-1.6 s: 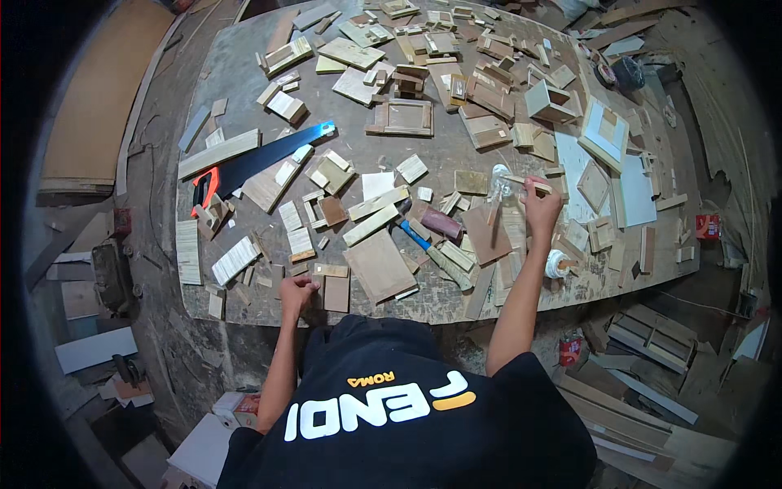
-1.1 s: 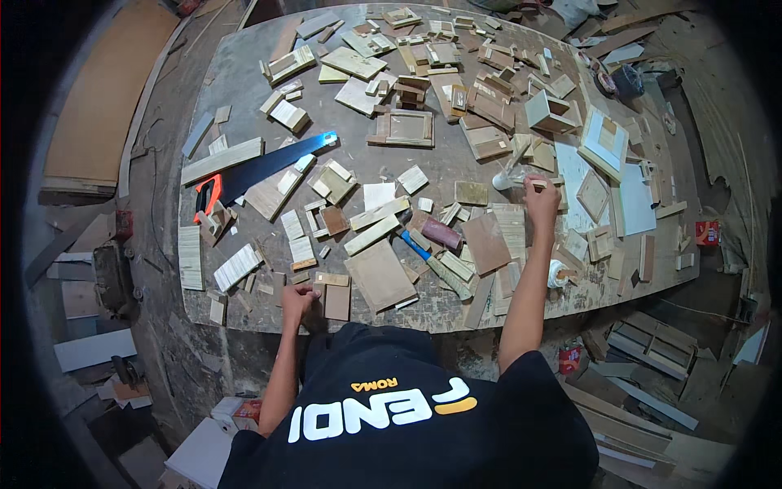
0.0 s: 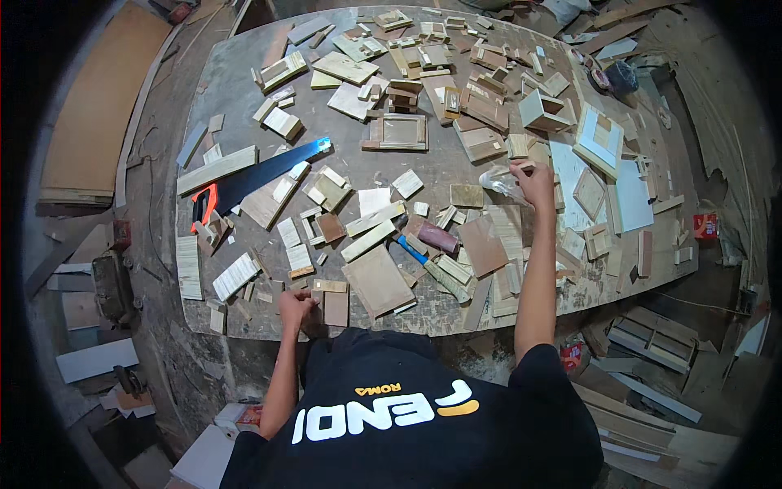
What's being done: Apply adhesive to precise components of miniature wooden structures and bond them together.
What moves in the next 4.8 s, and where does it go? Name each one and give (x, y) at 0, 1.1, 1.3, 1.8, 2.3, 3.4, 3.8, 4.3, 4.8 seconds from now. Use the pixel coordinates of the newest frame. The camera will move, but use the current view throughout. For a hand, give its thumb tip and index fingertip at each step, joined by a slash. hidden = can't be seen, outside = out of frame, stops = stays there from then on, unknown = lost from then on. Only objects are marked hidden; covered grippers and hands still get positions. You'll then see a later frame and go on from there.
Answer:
long wooden glue stick: (518, 167) (504, 152) (530, 157) (512, 265) (435, 303) (298, 356) (302, 343) (317, 337) (230, 385)
small rectangular plywood piece: (315, 307) (315, 307) (315, 307) (319, 300) (308, 305) (214, 362) (215, 359) (219, 354) (210, 338)
left hand: (315, 300)/(311, 294) (315, 301)/(309, 295) (317, 300)/(313, 295) (328, 309)/(313, 296) (300, 312)/(307, 298) (206, 368)/(229, 363) (206, 366)/(231, 361) (210, 359)/(236, 352) (207, 341)/(222, 334)
right hand: (513, 167)/(515, 165) (504, 155)/(509, 151) (534, 158)/(535, 154) (565, 281)/(558, 264) (500, 304)/(482, 303) (338, 404)/(340, 381) (350, 370)/(345, 361) (371, 354)/(362, 354) (244, 435)/(263, 417)

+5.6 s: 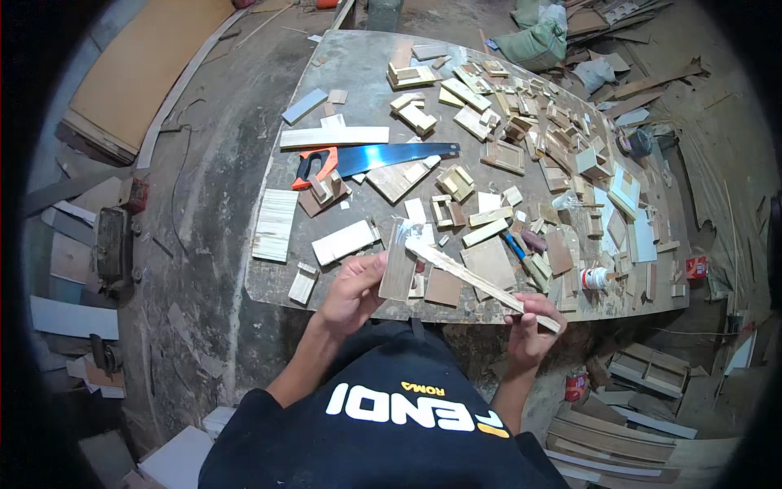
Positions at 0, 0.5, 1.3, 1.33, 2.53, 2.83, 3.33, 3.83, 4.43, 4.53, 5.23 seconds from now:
long wooden glue stick: (481, 285) (495, 275) (508, 267) (505, 272) (546, 262) (558, 259) (610, 221) (585, 205) (576, 206) stops
small rectangular plywood piece: (400, 260) (418, 271) (438, 269) (438, 269) (496, 260) (519, 264) (515, 248) (505, 231) (500, 223) (499, 225) (494, 228)
left hand: (383, 261)/(412, 263) (400, 272)/(427, 276) (422, 270)/(449, 272) (422, 269)/(449, 272) (488, 261)/(501, 262) (511, 264)/(524, 265) (509, 249)/(515, 251) (499, 230)/(505, 236) (494, 222)/(501, 226) (493, 222)/(500, 227) (487, 226)/(494, 229)
right hand: (525, 317)/(526, 305) (542, 304)/(540, 295) (555, 295)/(552, 285) (552, 294)/(549, 284) (581, 270)/(577, 264) (590, 268)/(586, 264) (619, 230)/(622, 228) (584, 205)/(586, 202) (576, 208)/(577, 206) stops

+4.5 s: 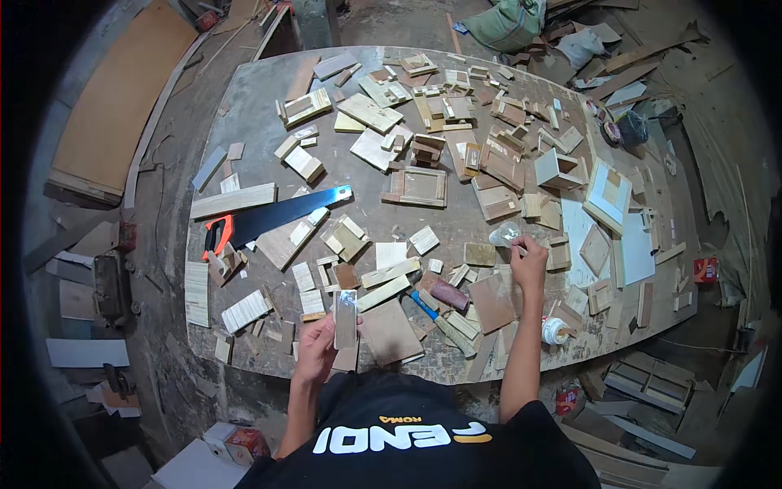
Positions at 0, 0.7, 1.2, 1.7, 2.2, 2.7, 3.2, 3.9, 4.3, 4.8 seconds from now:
long wooden glue stick: (516, 246) (518, 248) (521, 247) (530, 253) (553, 276) (483, 303) (450, 335) (335, 367) (300, 379) (295, 381)
small rectangular plywood piece: (346, 319) (343, 320) (343, 321) (343, 322) (344, 329) (347, 356) (310, 358) (245, 359) (223, 370) (225, 364)
left hand: (330, 321)/(352, 318) (326, 324)/(348, 319) (328, 326)/(349, 322) (328, 325)/(349, 321) (329, 335)/(349, 328) (330, 360)/(352, 345) (294, 362)/(313, 347) (229, 358)/(250, 349) (206, 370)/(232, 357) (212, 365)/(230, 352)
right hand: (516, 247)/(517, 244) (519, 246)/(520, 243) (521, 249)/(523, 245) (532, 253)/(533, 248) (573, 292)/(576, 291) (521, 353)/(519, 349) (462, 378)/(458, 372) (358, 413)/(362, 400) (322, 413)/(327, 406) (324, 424)/(326, 419)

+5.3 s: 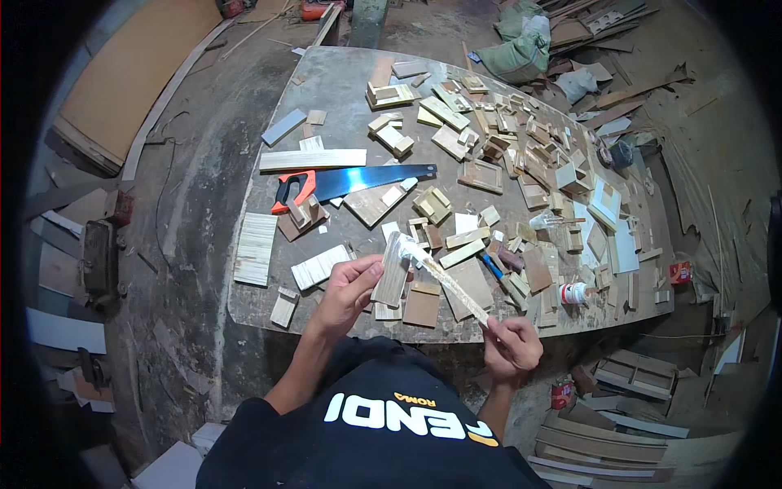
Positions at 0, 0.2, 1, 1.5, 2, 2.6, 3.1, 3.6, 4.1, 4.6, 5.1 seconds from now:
long wooden glue stick: (452, 285) (447, 286) (454, 294) (459, 296) (466, 288) (455, 280) (456, 270) (450, 266) (443, 263) (447, 261) (440, 258)
small rectangular plywood piece: (393, 269) (391, 274) (391, 283) (399, 282) (404, 288) (390, 271) (395, 264) (396, 258) (395, 256) (397, 258) (390, 258)
left hand: (377, 265)/(400, 263) (376, 267)/(404, 269) (375, 277)/(404, 276) (381, 278)/(409, 276) (384, 282)/(413, 279) (371, 270)/(397, 266) (379, 266)/(400, 260) (377, 255)/(403, 255) (376, 255)/(400, 249) (379, 255)/(403, 250) (371, 255)/(396, 251)
right hand: (484, 326)/(490, 318) (488, 325)/(492, 320) (499, 327)/(501, 323) (500, 325)/(503, 321) (508, 313)/(511, 308) (490, 301)/(494, 298) (493, 302)/(498, 289) (491, 290)/(495, 277) (489, 279)/(481, 289) (490, 276)/(492, 300) (486, 270)/(489, 288)

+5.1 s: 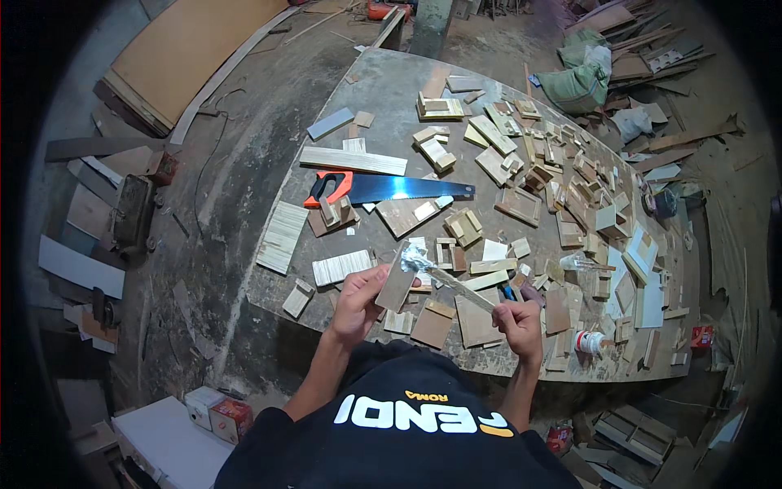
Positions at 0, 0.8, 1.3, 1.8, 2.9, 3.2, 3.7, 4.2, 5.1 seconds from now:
long wooden glue stick: (455, 285) (448, 287) (448, 294) (456, 301) (450, 315) (465, 301) (469, 308) (458, 323) (466, 326)
small rectangular plywood piece: (401, 276) (394, 278) (400, 284) (408, 289) (412, 294) (413, 305) (410, 309) (407, 311) (397, 310)
left hand: (381, 270)/(408, 271) (377, 275)/(402, 270) (379, 284)/(402, 280) (390, 288)/(411, 287) (398, 291)/(421, 290) (398, 298)/(423, 300) (396, 305)/(419, 307) (392, 307)/(415, 311) (383, 304)/(405, 310)
right hand: (498, 307)/(497, 325) (493, 307)/(491, 326) (493, 316)/(493, 333) (498, 321)/(499, 339) (496, 334)/(496, 350) (506, 329)/(503, 345) (505, 334)/(501, 350) (494, 348)/(489, 359) (485, 365)/(492, 353)

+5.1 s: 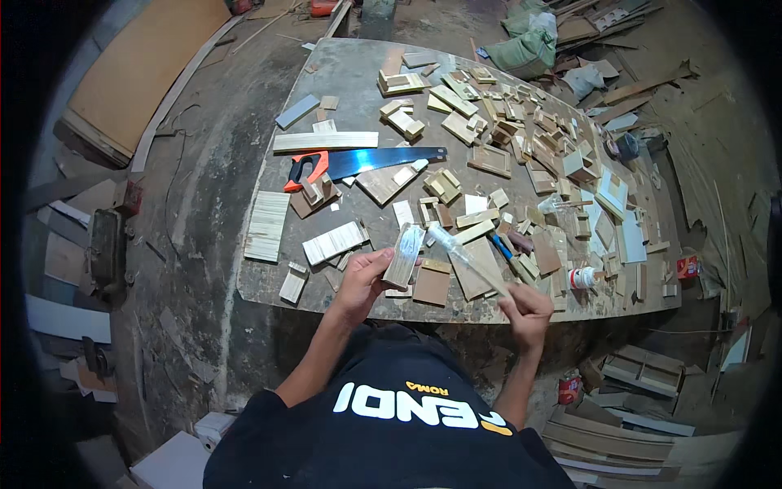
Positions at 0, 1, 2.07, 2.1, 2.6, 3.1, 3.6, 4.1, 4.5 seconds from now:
long wooden glue stick: (472, 263) (475, 280) (485, 257) (485, 257) (495, 266) (532, 251) (583, 218) (570, 216) (567, 216)
small rectangular plywood piece: (404, 256) (436, 263) (448, 263) (448, 265) (458, 267) (443, 254) (438, 241) (459, 228) (470, 224)
left hand: (390, 251)/(412, 255) (423, 260)/(441, 262) (436, 261)/(451, 266) (437, 262)/(452, 266) (447, 266)/(461, 269) (431, 253)/(447, 253) (427, 242)/(437, 238) (452, 226)/(457, 226) (465, 217)/(466, 224)
right hand: (499, 297)/(503, 283) (509, 304)/(510, 292) (514, 288)/(516, 277) (516, 289)/(518, 278) (523, 292)/(524, 281) (551, 281)/(549, 277) (590, 228)/(594, 232) (574, 225)/(577, 227) (570, 224)/(573, 227)

